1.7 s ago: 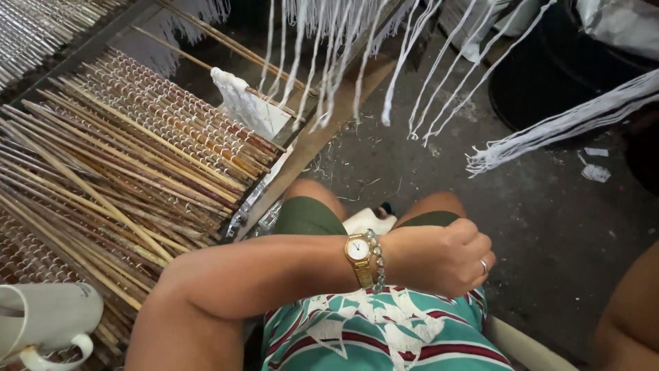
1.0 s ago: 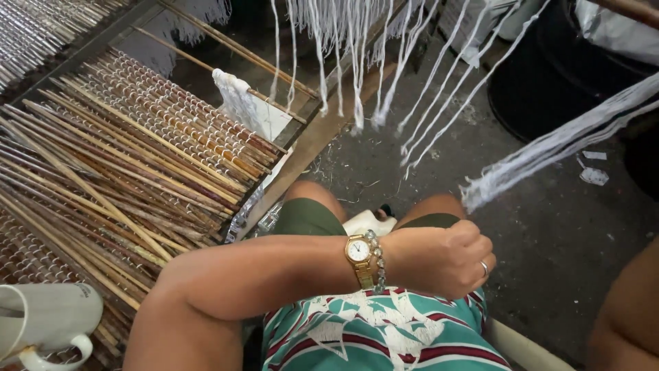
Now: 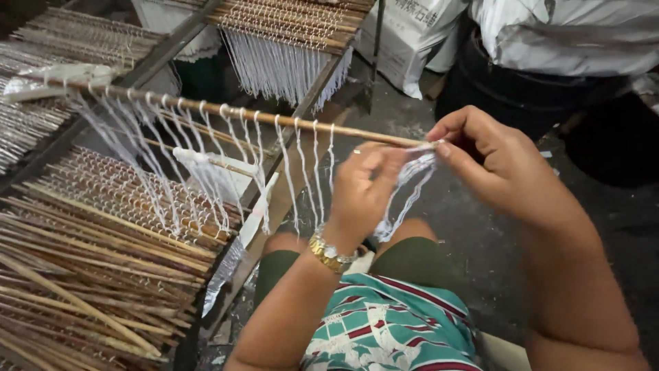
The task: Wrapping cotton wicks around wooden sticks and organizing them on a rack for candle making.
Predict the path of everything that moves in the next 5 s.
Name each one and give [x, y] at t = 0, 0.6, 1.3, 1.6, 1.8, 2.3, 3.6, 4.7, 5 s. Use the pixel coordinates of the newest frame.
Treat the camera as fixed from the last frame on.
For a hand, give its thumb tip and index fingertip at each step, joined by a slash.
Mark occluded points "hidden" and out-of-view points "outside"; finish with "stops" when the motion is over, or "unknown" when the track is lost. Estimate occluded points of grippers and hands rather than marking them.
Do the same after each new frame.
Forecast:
wooden stick strung with spaced wicks: [227, 110] [218, 114] [217, 100] [210, 104] [207, 120] [208, 103] [172, 120] [136, 97] [156, 70]
small bunch of white wicks: [410, 185] [408, 201] [416, 178] [409, 193] [396, 199] [396, 204] [401, 277] stops
left hand: [400, 155]/[415, 146] [386, 162]/[394, 156] [412, 167]/[418, 164] [417, 176]/[416, 170] [395, 164]/[394, 159] [394, 171]/[398, 174] [310, 138]/[326, 134] [313, 143]/[328, 161] [309, 156]/[329, 187]
right hand: [440, 149]/[433, 142] [416, 156]/[426, 157] [431, 142]/[422, 144] [434, 146]/[421, 147] [424, 156]/[417, 153] [410, 163]/[411, 150] [439, 199]/[443, 189] [396, 145]/[373, 131] [405, 114]/[376, 90]

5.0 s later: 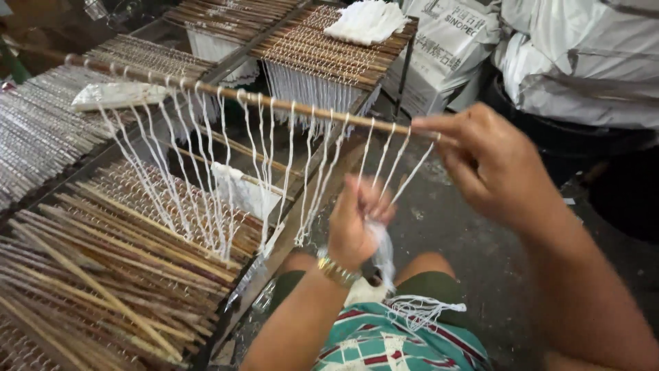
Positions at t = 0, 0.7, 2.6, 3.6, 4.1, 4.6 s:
wooden stick strung with spaced wicks: [232, 95] outside hidden hidden hidden hidden
thin stick with bunched white wicks: [221, 168] [221, 168] [221, 168] hidden hidden [425, 214]
small bunch of white wicks: [420, 310] [420, 310] [420, 310] [420, 310] [420, 310] [341, 240]
left hand: [348, 179]/[363, 209] [340, 271]/[343, 276] [347, 268]/[350, 270] [379, 304]/[381, 300] [470, 317]/[460, 311] [321, 210]/[319, 209]
right hand: [444, 148]/[419, 125] [377, 6]/[374, 6] [331, 102]/[325, 95] unknown

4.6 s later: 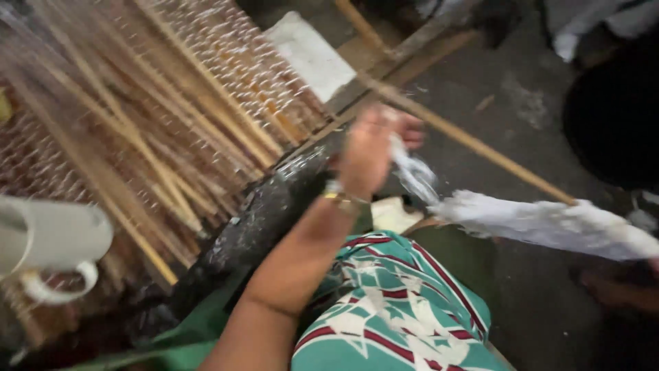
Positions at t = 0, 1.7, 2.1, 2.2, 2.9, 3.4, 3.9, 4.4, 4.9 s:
thin stick with bunched white wicks: [515, 168] [470, 138] [586, 64] outside outside outside stops
long wooden stick: outside outside outside outside outside outside [484, 79] [628, 318] outside
thick bundle of white wicks: hidden [444, 164] [369, 130] [396, 178] [382, 215] [380, 217] [400, 174] [478, 174] [511, 178]
left hand: [403, 124]/[400, 120] [464, 146]/[450, 102] [359, 129]/[356, 110] [439, 204]/[449, 183] [396, 223]/[401, 216] [397, 221]/[404, 216] [411, 153]/[404, 138] [480, 120]/[489, 112] [511, 162]/[510, 145]
right hand: [588, 282]/[590, 265] [630, 257]/[638, 253] outside [658, 143]/outside [335, 42]/[324, 14] [367, 18]/outside [497, 68]/[509, 59] [530, 207]/[554, 223] [557, 203]/[576, 216]

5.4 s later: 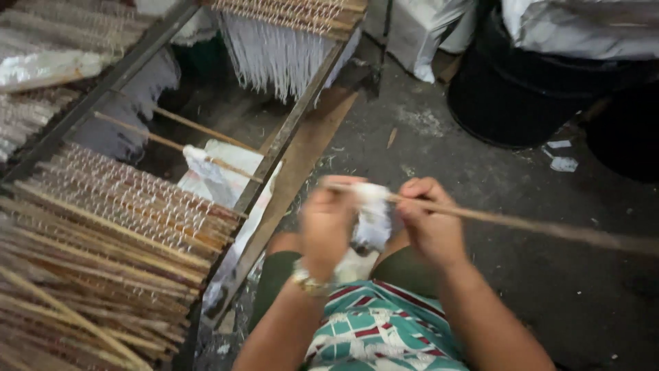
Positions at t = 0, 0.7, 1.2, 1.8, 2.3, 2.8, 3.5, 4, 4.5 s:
long wooden stick: [494, 218] [276, 189] [389, 186] [381, 193] [368, 192] [360, 190] [379, 191] [370, 187] [371, 187]
thick bundle of white wicks: [371, 214] [389, 233] [390, 235] [392, 235] [395, 245] [388, 243] [392, 243] [394, 236] [394, 245]
left hand: [366, 190]/[366, 183] [181, 183]/[190, 165] [359, 197]/[348, 163] [383, 216]/[382, 210] [344, 201]/[358, 199] [388, 227]/[384, 214] [358, 202]/[371, 203] [381, 218]/[388, 218] [379, 220]/[386, 215]
right hand: [400, 201]/[415, 197] [439, 205]/[438, 199] [420, 195]/[414, 179] [424, 200]/[411, 187] [396, 216]/[401, 201] [394, 214]/[398, 198] [402, 213]/[409, 206] [408, 198]/[405, 205] [401, 209]/[408, 199]

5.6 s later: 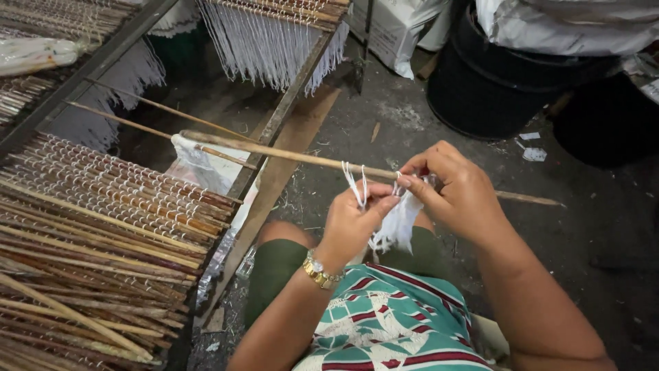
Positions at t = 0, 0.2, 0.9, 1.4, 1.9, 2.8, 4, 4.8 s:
long wooden stick: [371, 171] [383, 171] [377, 163] [422, 161] [464, 87] [375, 156] [373, 152] [345, 153]
thick bundle of white wicks: [399, 214] [396, 206] [395, 212] [413, 203] [446, 181] [414, 218] [425, 210] [400, 219]
left hand: [399, 203]/[393, 193] [362, 176]/[371, 175] [322, 160]/[332, 178] [283, 152]/[293, 161] [283, 182]/[301, 201] [425, 189]/[424, 186] [387, 170]/[388, 166] [340, 159]/[347, 180]
right hand: [403, 179]/[407, 175] [412, 175]/[412, 167] [399, 173]/[399, 162] [430, 169]/[428, 160] [500, 92]/[500, 91] [455, 169]/[443, 162] [436, 175]/[445, 170] [416, 178]/[405, 163]

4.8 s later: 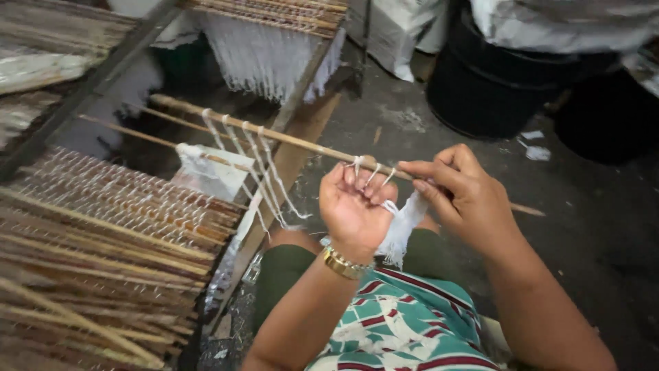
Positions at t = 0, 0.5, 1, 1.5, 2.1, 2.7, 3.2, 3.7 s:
long wooden stick: [347, 158] [394, 154] [427, 75] [356, 135] [320, 127] [314, 130] [308, 132] [326, 142]
thick bundle of white wicks: [404, 222] [420, 202] [458, 173] [428, 203] [444, 205] [433, 219] [431, 217] [437, 207]
left hand: [343, 163]/[350, 184] [311, 155]/[318, 169] [305, 214]/[318, 217] [403, 151]/[417, 144] [437, 189]/[433, 186] [434, 197]/[431, 190] [416, 180]/[418, 186] [374, 170]/[379, 170]
right hand: [418, 180]/[407, 166] [440, 171]/[441, 158] [494, 92]/[496, 79] [473, 169]/[467, 160] [475, 173]/[464, 169] [451, 173]/[460, 187] [448, 176]/[463, 182] [477, 178]/[465, 177]

